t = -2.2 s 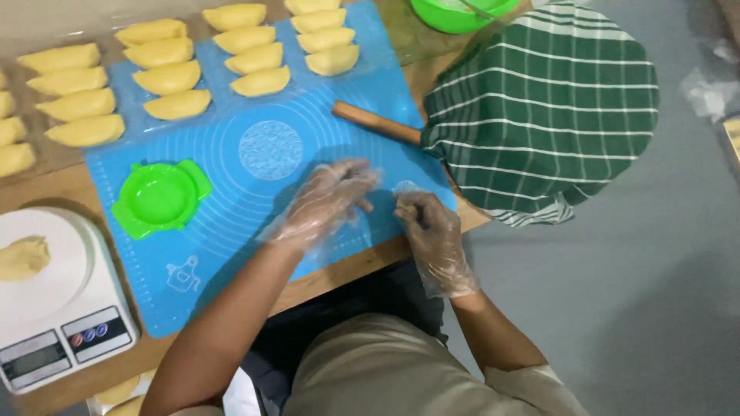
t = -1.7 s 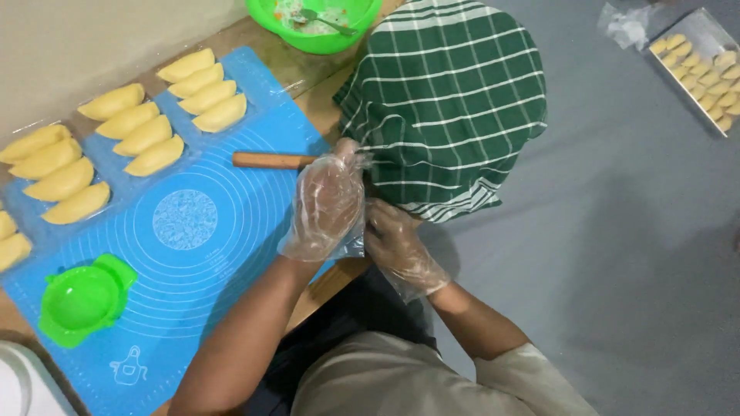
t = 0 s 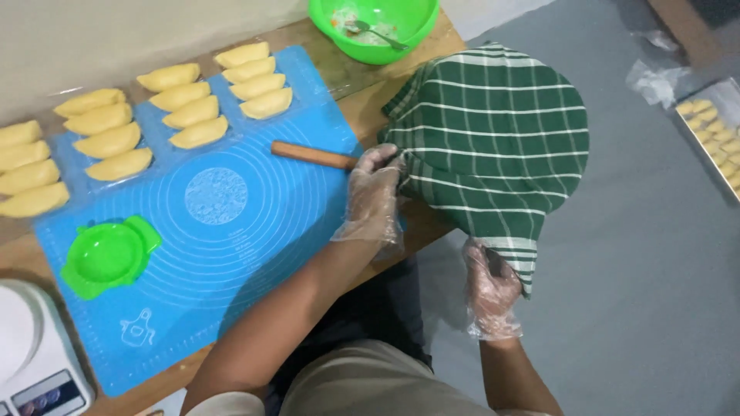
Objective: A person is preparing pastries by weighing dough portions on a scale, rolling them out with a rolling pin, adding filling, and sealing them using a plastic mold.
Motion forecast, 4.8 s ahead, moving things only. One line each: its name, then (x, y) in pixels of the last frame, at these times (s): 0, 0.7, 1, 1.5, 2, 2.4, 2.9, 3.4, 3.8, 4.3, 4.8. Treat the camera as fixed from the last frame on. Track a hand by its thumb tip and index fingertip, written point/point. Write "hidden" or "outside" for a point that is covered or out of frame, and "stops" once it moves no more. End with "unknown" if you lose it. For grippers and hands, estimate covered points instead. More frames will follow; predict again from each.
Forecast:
yellow dough portion: outside outside outside outside (100, 265) (175, 197) (181, 197) (190, 198) (184, 195) stops
wooden rolling pin: (342, 161) (343, 178) (335, 168) (347, 169) stops
green checked towel: (491, 150) (464, 160) stops
left hand: (407, 161)/(398, 146) (74, 311)/(50, 298) outside outside (126, 254)/(118, 238) (202, 199)/(194, 180) (197, 199)/(182, 184) (204, 208)/(188, 191) (202, 200)/(185, 183) (192, 202)/(187, 191) (199, 203)/(184, 190)
right hand: (483, 250)/(490, 245) (334, 221)/(331, 213) (313, 175)/(303, 163) (236, 228)/(225, 208) (139, 276)/(101, 242) (188, 207)/(193, 195) (192, 202)/(181, 184) (197, 194)/(192, 185) (201, 195)/(198, 185) (198, 196)/(197, 189) (191, 199)/(193, 183)

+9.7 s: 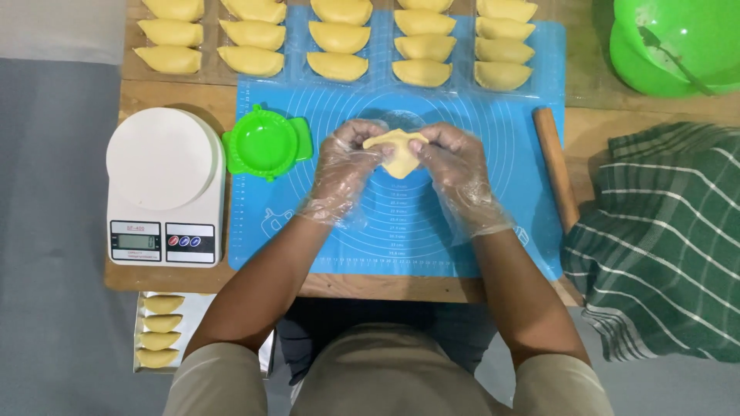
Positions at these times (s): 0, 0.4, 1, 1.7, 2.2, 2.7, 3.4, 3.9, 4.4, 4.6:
yellow dough portion: (398, 151) (389, 152) (398, 147) (390, 148) (397, 150) (392, 143) (392, 138) (397, 150) stops
left hand: (398, 147)/(387, 128) (392, 137)/(379, 124) (396, 141)/(389, 122) (398, 147)/(385, 119) (390, 141)/(377, 127) (393, 148)/(386, 126) (387, 137)/(385, 116) (388, 144)/(394, 130) (391, 141)/(397, 130) (403, 149)/(404, 140)

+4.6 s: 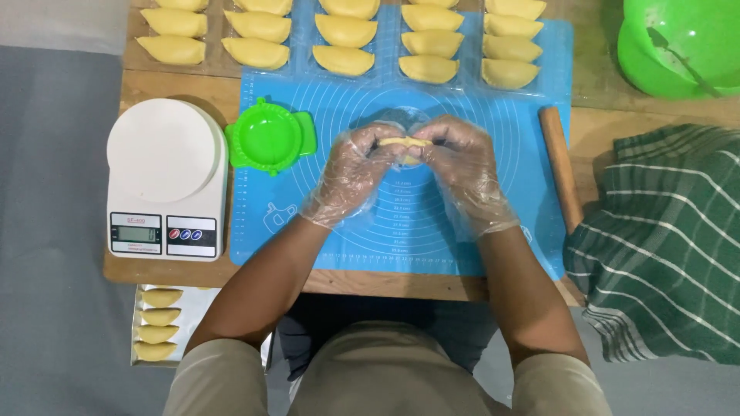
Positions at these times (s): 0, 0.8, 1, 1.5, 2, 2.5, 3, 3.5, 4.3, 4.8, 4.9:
left hand: (411, 144)/(412, 135) (403, 126)/(400, 121) (400, 126)/(398, 117) (407, 134)/(409, 129) (395, 132)/(402, 127) (400, 138)/(405, 131) (397, 126)/(400, 121) (404, 130)/(404, 127) (409, 145)/(394, 104) (407, 147)/(393, 115) (403, 141)/(393, 116)
right hand: (408, 145)/(410, 136) (408, 135)/(410, 126) (411, 129)/(412, 119) (416, 135)/(412, 135) (424, 124)/(410, 123) (415, 130)/(429, 133) (409, 137)/(413, 134) (403, 142)/(412, 112) (415, 138)/(420, 134) (412, 141)/(420, 127) (415, 136)/(424, 132)

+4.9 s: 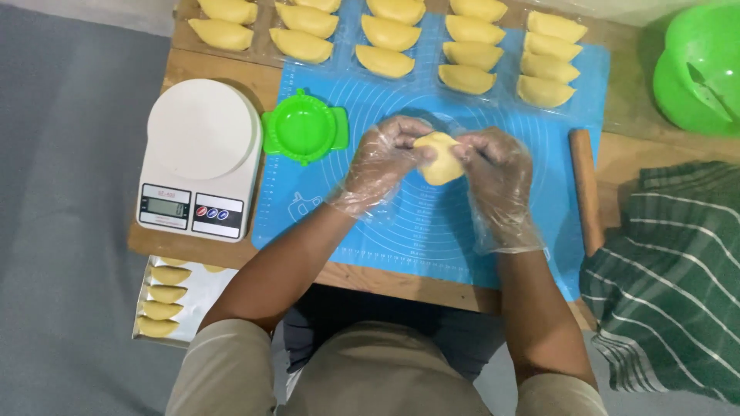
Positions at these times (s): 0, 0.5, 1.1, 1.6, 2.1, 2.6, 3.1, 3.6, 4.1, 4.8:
yellow dough portion: (439, 157) (434, 149) (432, 153) (432, 161) (437, 151) (440, 149) (438, 151) (433, 155) (436, 159) (428, 147)
left hand: (437, 147)/(429, 122) (442, 153)/(428, 125) (437, 145)/(425, 129) (446, 152)/(437, 130) (437, 140)/(431, 120) (446, 149)/(435, 116) (448, 156)/(435, 131) (437, 148)/(434, 139) (447, 157)/(444, 151) (431, 135)/(432, 125)
right hand: (450, 143)/(459, 140) (448, 143)/(452, 139) (445, 142)/(448, 143) (444, 145)/(445, 141) (456, 138)/(456, 140) (448, 145)/(456, 140) (452, 140)/(454, 143) (450, 144)/(450, 145) stops

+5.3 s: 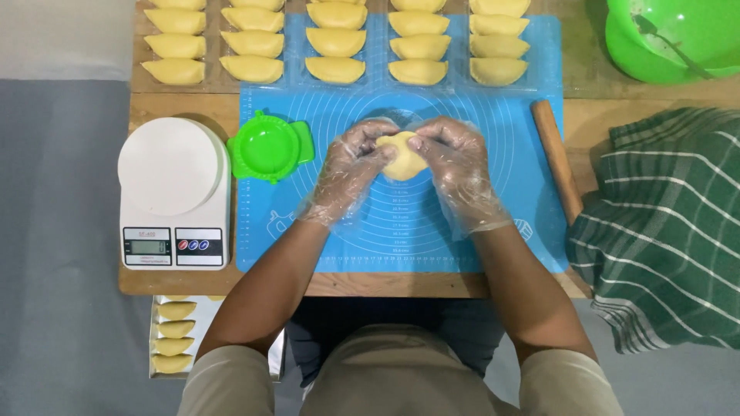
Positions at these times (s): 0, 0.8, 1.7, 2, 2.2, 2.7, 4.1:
yellow dough portion: (401, 155) (410, 179) (410, 179) (410, 179) (412, 179) (411, 179) (409, 186)
wooden rolling pin: (564, 183) (564, 183) (493, 193) (463, 199) (447, 174) (442, 209) (430, 223)
left hand: (396, 145)/(398, 131) (358, 159)/(357, 159) (379, 149)/(382, 145) (382, 134)/(374, 139) (411, 154)/(401, 107) (392, 221)/(396, 186) (382, 220)/(373, 213)
right hand: (413, 139)/(412, 131) (499, 178)/(515, 155) (501, 209)/(499, 186) (467, 198)/(450, 181) (435, 183)/(450, 150) (475, 230)/(476, 203) (465, 246)/(463, 225)

